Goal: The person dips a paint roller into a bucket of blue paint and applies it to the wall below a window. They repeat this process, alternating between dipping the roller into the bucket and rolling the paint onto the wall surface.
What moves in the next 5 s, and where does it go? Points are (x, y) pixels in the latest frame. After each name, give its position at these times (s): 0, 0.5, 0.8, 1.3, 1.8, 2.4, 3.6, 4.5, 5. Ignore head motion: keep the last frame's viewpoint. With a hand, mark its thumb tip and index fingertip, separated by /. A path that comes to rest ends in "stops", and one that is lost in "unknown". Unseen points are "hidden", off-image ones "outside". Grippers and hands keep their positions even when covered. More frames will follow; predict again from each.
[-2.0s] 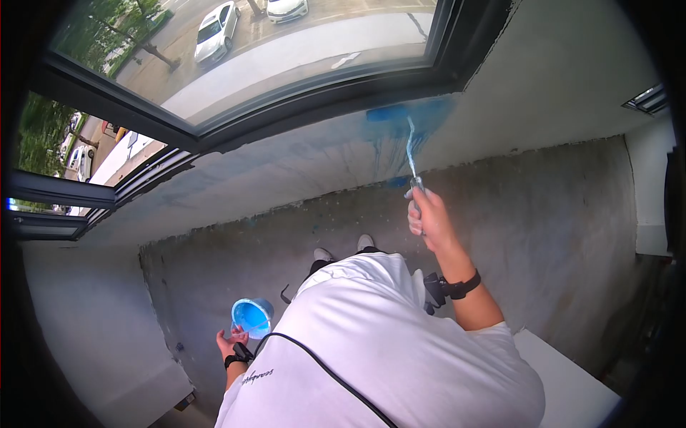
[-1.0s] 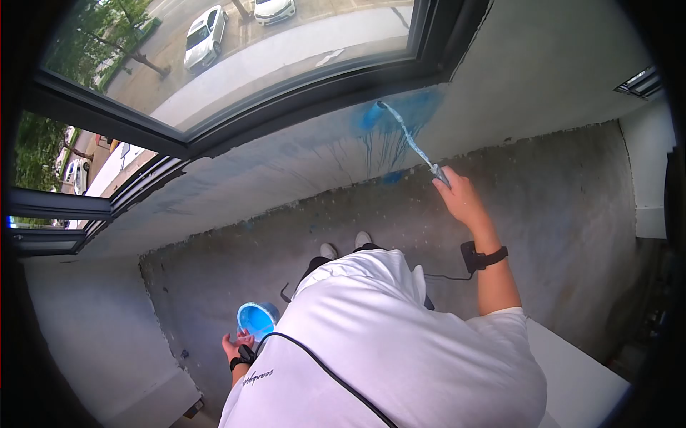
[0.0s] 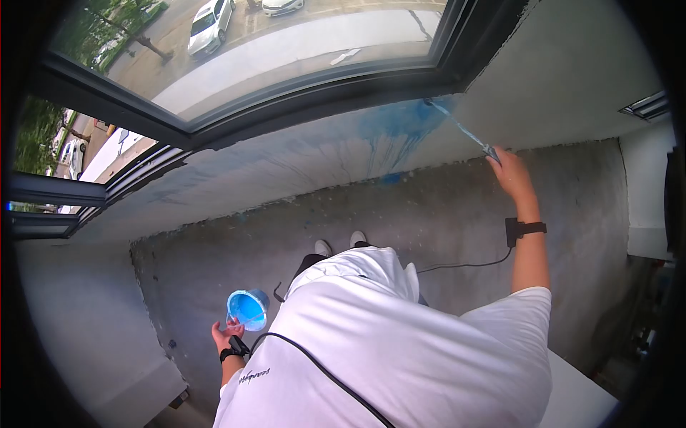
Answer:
small blue paint roller: (459, 125) (467, 126) (480, 127) (469, 132) (486, 137) (474, 140) (468, 144) (450, 148) (419, 152)
small bucket of blue paint: (248, 309) (248, 316) (249, 316) (245, 307) (242, 305) (236, 300) (240, 305) (239, 315) (230, 306)
left hand: (216, 321)/(226, 323) (216, 326)/(227, 326) (216, 326)/(227, 328) (212, 317)/(222, 319) (208, 316)/(217, 317) (200, 311)/(210, 313) (203, 316)/(214, 318) (205, 325)/(215, 326) (201, 310)/(210, 313)
right hand: (489, 158)/(494, 155) (493, 160)/(500, 159) (502, 161)/(508, 163) (493, 164)/(502, 167) (496, 175)/(500, 182) (478, 180)/(470, 188) (478, 175)/(473, 187) (457, 172)/(453, 184) (430, 193)/(422, 205)

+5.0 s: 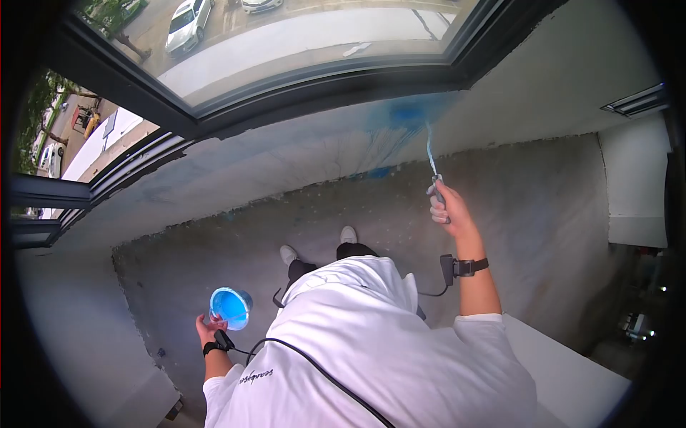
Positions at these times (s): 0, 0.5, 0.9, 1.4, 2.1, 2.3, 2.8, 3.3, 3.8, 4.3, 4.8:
small blue paint roller: (429, 144) (366, 156) (341, 182) (268, 209) (250, 221) (249, 224) (246, 230) (249, 243) (247, 244) (246, 249) (255, 242)
small bucket of blue paint: (230, 308) (210, 296) (196, 289) (184, 263) (210, 234) (213, 237) (212, 244) (196, 253) (171, 260) (165, 267) (188, 254)
left hand: (201, 314)/(210, 316) (190, 299)/(197, 301) (183, 283)/(188, 287) (175, 255)/(181, 257) (202, 212)/(211, 217) (207, 213)/(218, 218) (208, 224)/(218, 226) (191, 228)/(203, 229) (161, 239)/(174, 238) (153, 248)/(165, 249) (158, 238)/(175, 238)
right hand: (439, 182)/(432, 193) (376, 185)/(373, 199) (346, 217)/(351, 227) (295, 238)/(306, 252) (279, 234)/(289, 226) (271, 236)/(281, 227) (270, 241)/(275, 231) (285, 267)/(289, 254) (273, 270)/(282, 267) (271, 282)/(279, 280) (285, 269)/(296, 265)

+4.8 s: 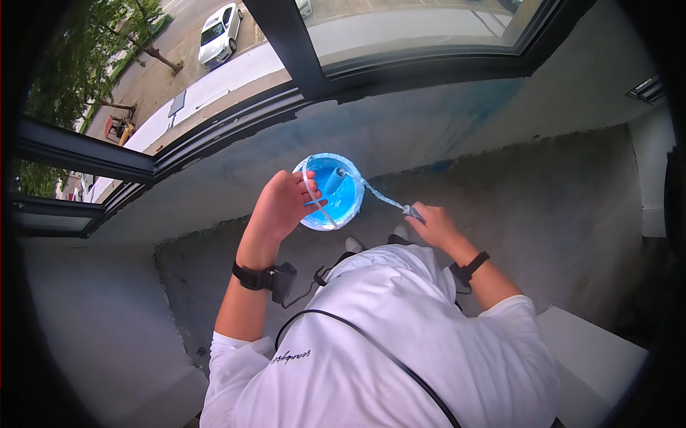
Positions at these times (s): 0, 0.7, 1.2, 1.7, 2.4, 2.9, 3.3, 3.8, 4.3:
small blue paint roller: (376, 194) (395, 187) (409, 181) (416, 179) (424, 174) (465, 128) (471, 116) (464, 118) (462, 124)
small bucket of blue paint: (328, 192) (369, 175) (385, 170) (394, 165) (396, 165) (369, 172) (314, 211) (278, 289) hidden
left hand: (293, 175)/(313, 177) (333, 163)/(349, 165) (356, 159)/(368, 161) (368, 152)/(380, 156) (373, 151)/(382, 155) (343, 162)/(350, 166) (288, 212)/(297, 214) (252, 295)/(261, 297) unknown
right hand: (408, 218)/(416, 215) (426, 211)/(430, 208) (434, 207)/(439, 208) (439, 207)/(444, 208) (444, 203)/(449, 205) (477, 158)/(477, 168) (483, 138)/(482, 150) (482, 137)/(481, 148) (471, 142)/(470, 153)

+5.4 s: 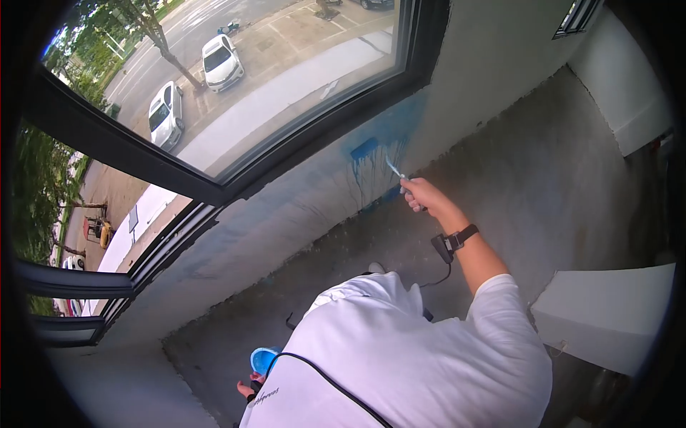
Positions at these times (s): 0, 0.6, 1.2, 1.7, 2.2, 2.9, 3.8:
small blue paint roller: (388, 163) (384, 158) (386, 152) (383, 162) (382, 160) (364, 165) (358, 173)
small bucket of blue paint: hidden hidden hidden (297, 378) (293, 378) (267, 358) (273, 361)
right hand: (404, 180)/(405, 192) (400, 182)/(403, 195) (401, 182)/(403, 196) (397, 194)/(398, 204) (401, 187)/(404, 199) (388, 182)/(393, 195) (379, 187)/(384, 200)

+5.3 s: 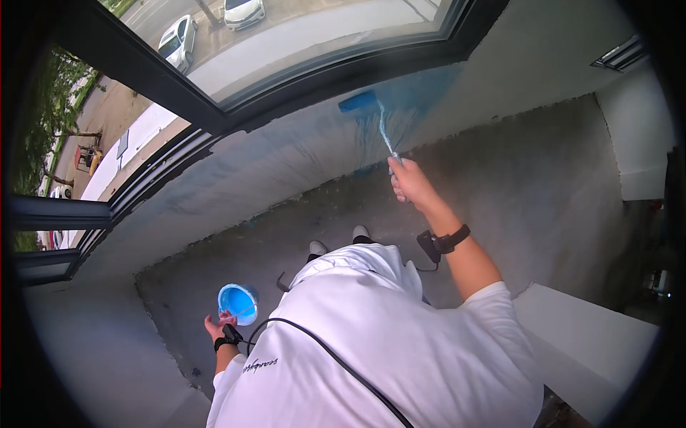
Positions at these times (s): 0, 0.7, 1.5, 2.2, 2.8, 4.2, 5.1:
small blue paint roller: (382, 127) (392, 163) (352, 209) (364, 213) (362, 218) (324, 221) (296, 243)
small bucket of blue paint: (238, 304) (260, 262) (336, 208) (342, 209) (327, 212) (226, 251) (193, 282)
left hand: (209, 315)/(220, 314) (226, 262)/(238, 267) (304, 201)/(320, 206) (313, 205)/(329, 208) (294, 206)/(316, 208) (215, 225)/(231, 225) (172, 248)/(193, 249)
right hand: (391, 159)/(394, 173) (415, 203)/(422, 203) (387, 227)/(395, 222) (401, 230)/(409, 228) (395, 240)/(403, 235) (358, 258)/(367, 255) (324, 285)/(336, 282)

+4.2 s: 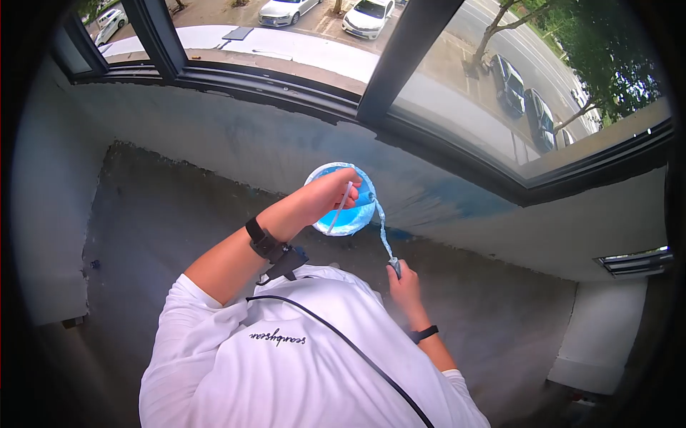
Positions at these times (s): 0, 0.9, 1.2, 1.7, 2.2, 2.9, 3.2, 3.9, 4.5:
small blue paint roller: (383, 230) (370, 231) (367, 230) (358, 230) (365, 229) (392, 228) (397, 229) (455, 221) (445, 215)
small bucket of blue paint: (340, 199) (293, 198) (282, 199) (276, 200) (284, 200) (331, 199) (352, 199) (370, 203) (270, 207)
left hand: (356, 179)/(359, 186) (330, 165)/(332, 179) (319, 165)/(322, 178) (314, 166)/(316, 179) (322, 168)/(322, 180) (364, 172)/(361, 183) (377, 176)/(374, 184) (363, 177)/(362, 187) (255, 187)/(255, 196)
right hand: (389, 268)/(394, 270) (369, 270)/(374, 274) (365, 271)/(370, 276) (357, 273)/(363, 278) (362, 271)/(367, 277) (391, 265)/(394, 268) (398, 264)/(402, 268) (449, 253)/(441, 259) (443, 233)/(437, 242)

